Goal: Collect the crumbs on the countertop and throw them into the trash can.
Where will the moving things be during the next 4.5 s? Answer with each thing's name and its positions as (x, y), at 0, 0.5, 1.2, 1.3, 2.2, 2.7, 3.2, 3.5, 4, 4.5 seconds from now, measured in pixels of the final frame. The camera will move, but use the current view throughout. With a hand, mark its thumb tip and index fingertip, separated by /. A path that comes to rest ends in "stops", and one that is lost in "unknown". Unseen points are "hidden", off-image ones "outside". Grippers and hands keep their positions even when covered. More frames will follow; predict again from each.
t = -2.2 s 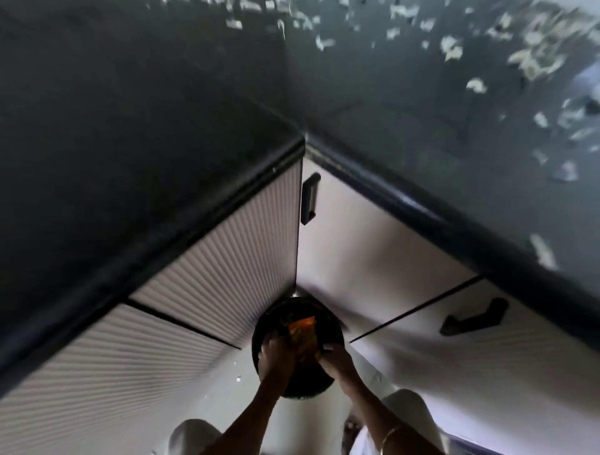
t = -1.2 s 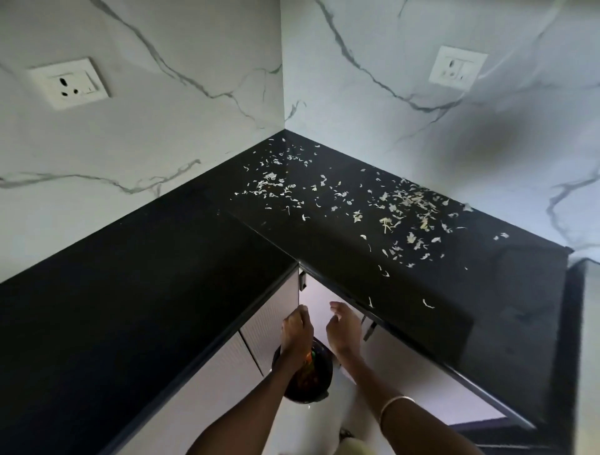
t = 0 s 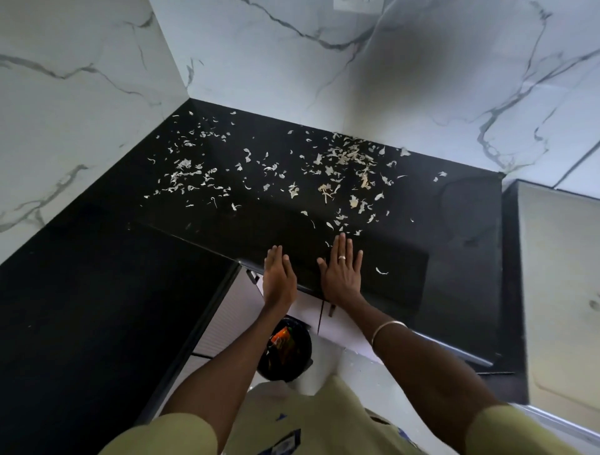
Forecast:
left hand: (284, 258)/(279, 247) (272, 234)/(267, 222) (268, 216)/(262, 208) (268, 214)/(262, 206) (277, 209)/(271, 204) (301, 194)/(297, 190) (302, 192)/(296, 189) (304, 191)/(298, 188) (304, 192)/(297, 189) (288, 185)/(281, 179)
right hand: (323, 258)/(341, 238) (367, 266)/(399, 254) (316, 227)/(343, 213) (346, 227)/(374, 214) (350, 205)/(368, 188) (344, 197)/(363, 187) (437, 176)/(460, 174) (384, 161)/(395, 153) (374, 149)/(383, 145) (354, 147)/(365, 139)

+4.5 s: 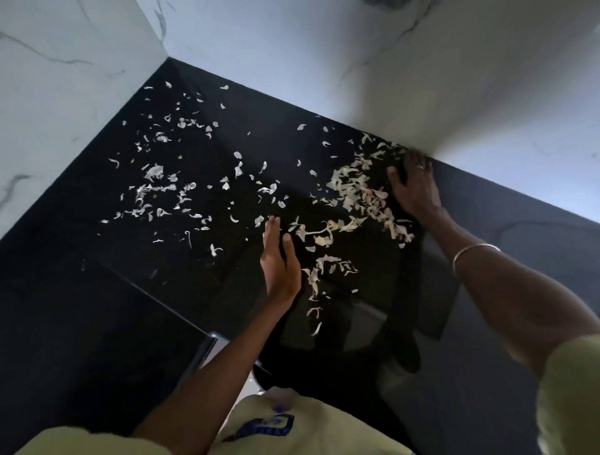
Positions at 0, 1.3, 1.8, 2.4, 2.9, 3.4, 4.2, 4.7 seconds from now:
pale papery peel crumbs: (347, 197) (346, 196) (344, 201) (313, 204) (310, 204) (288, 197) (277, 214) (255, 213)
left hand: (285, 235)/(277, 219) (292, 230)/(281, 217) (284, 233)/(275, 218) (210, 218)/(197, 211) (214, 217)/(201, 209) (215, 218)/(204, 209) (240, 226)/(233, 210) (241, 225)/(237, 209)
right hand: (391, 168)/(410, 152) (355, 152)/(368, 136) (370, 168)/(386, 149) (303, 135)/(318, 115) (279, 132)/(286, 115) (316, 174)/(316, 152) (291, 175)/(307, 159) (267, 210)/(268, 188)

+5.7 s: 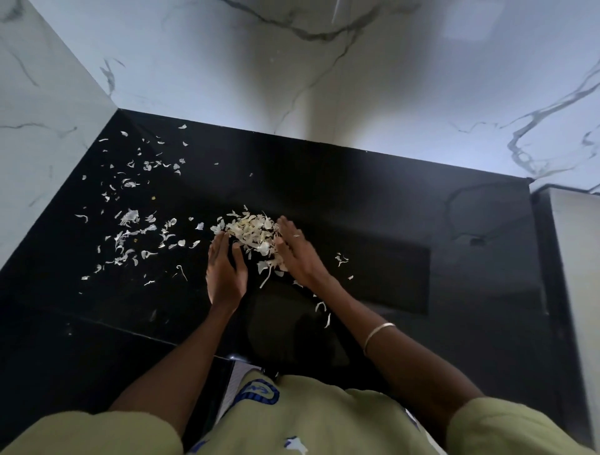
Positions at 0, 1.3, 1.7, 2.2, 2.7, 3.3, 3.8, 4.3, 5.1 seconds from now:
pale papery peel crumbs: (251, 233) (232, 239) (232, 237) (233, 232) (219, 230) (244, 234) (241, 228) (250, 234) (255, 233)
left hand: (235, 244)/(226, 233) (156, 287)/(151, 267) (66, 307)/(52, 307) (107, 252)/(88, 247) (89, 251)/(77, 246) (161, 210)/(155, 194) (71, 179)/(67, 172) (165, 206)/(172, 194) (106, 135)/(105, 128)
right hand: (278, 238)/(283, 218) (237, 277)/(275, 234) (169, 333)/(169, 281) (196, 249)/(199, 219) (221, 229)/(226, 201) (169, 269)/(177, 231) (173, 257)/(185, 219) (160, 243)/(176, 206) (152, 226)/(174, 192)

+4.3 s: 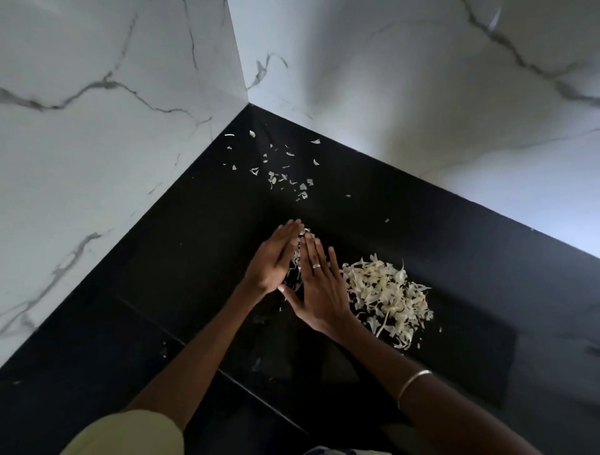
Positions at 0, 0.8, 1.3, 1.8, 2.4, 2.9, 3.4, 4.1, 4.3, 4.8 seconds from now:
pale papery peel crumbs: (382, 298) (382, 295) (381, 294) (381, 296) (366, 293) (376, 293) (369, 291) stops
left hand: (295, 239)/(300, 224) (240, 134)/(237, 126) (289, 196)/(297, 186) (297, 164)/(301, 156) (249, 238)/(250, 225) (255, 237)/(254, 222) (271, 241)/(270, 222) (267, 240)/(273, 228) (267, 240)/(275, 229) (268, 240)/(277, 232)
right hand: (282, 282)/(307, 241) (276, 258)/(305, 223) (275, 258)/(304, 222) (276, 258)/(304, 222) (309, 187)/(313, 169) (300, 173)/(295, 156) (293, 218)/(283, 208) (354, 191)/(349, 174) (341, 218)/(334, 200) (389, 227)/(386, 207)

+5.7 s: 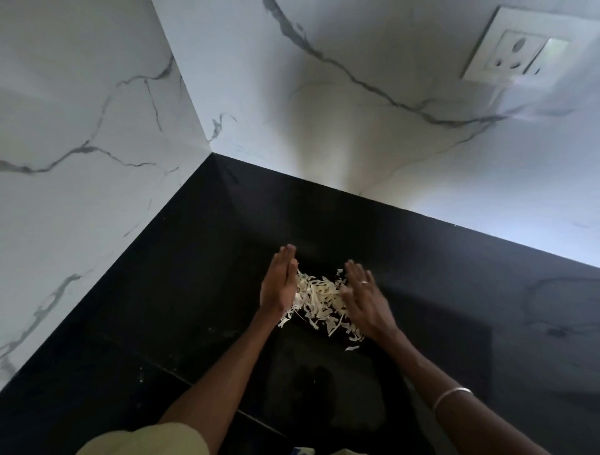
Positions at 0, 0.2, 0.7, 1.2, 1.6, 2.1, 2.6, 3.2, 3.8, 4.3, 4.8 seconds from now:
pale papery peel crumbs: (319, 300) (325, 311) (328, 310) (317, 310) (316, 308) (317, 311) (310, 314) (313, 319) (321, 322) (301, 340) (291, 346)
left hand: (294, 259)/(291, 246) (315, 278)/(317, 265) (302, 287)/(302, 272) (258, 296)/(266, 285) (275, 293)/(278, 280) (276, 310)/(282, 294) (270, 319)/(278, 303) (259, 328)/(271, 312) (263, 326)/(283, 313) (289, 323)/(311, 325) (281, 325)/(295, 322)
right hand: (344, 286)/(350, 261) (332, 286)/(334, 265) (328, 346)/(367, 300) (313, 376)/(352, 305) (311, 359)/(353, 293) (334, 313)/(343, 283) (319, 345)/(292, 300) (325, 324)/(307, 315) (326, 308)/(322, 308) (310, 344)/(286, 343) (300, 347)/(271, 338)

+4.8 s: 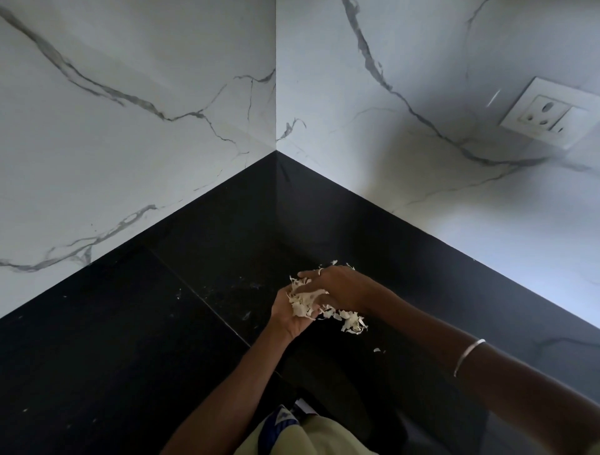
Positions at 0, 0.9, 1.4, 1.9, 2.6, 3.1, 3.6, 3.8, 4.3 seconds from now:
pale papery peel crumbs: (307, 300) (260, 290) (240, 291) (247, 285) (268, 289) (273, 292) (288, 294) (292, 294) (302, 297)
left hand: (302, 285)/(316, 283) (252, 283)/(275, 278) (235, 282)/(255, 275) (239, 278)/(261, 272) (260, 282)/(284, 275) (266, 282)/(288, 278) (280, 284)/(304, 282) (284, 284)/(309, 281) (296, 287)/(319, 287)
right hand: (316, 300)/(294, 287) (313, 326)/(309, 295) (289, 318)/(288, 292) (294, 289)/(298, 266) (320, 273)/(329, 255) (345, 296)/(341, 288) (340, 326)/(340, 300) (353, 345)/(344, 307) (368, 321)/(358, 314)

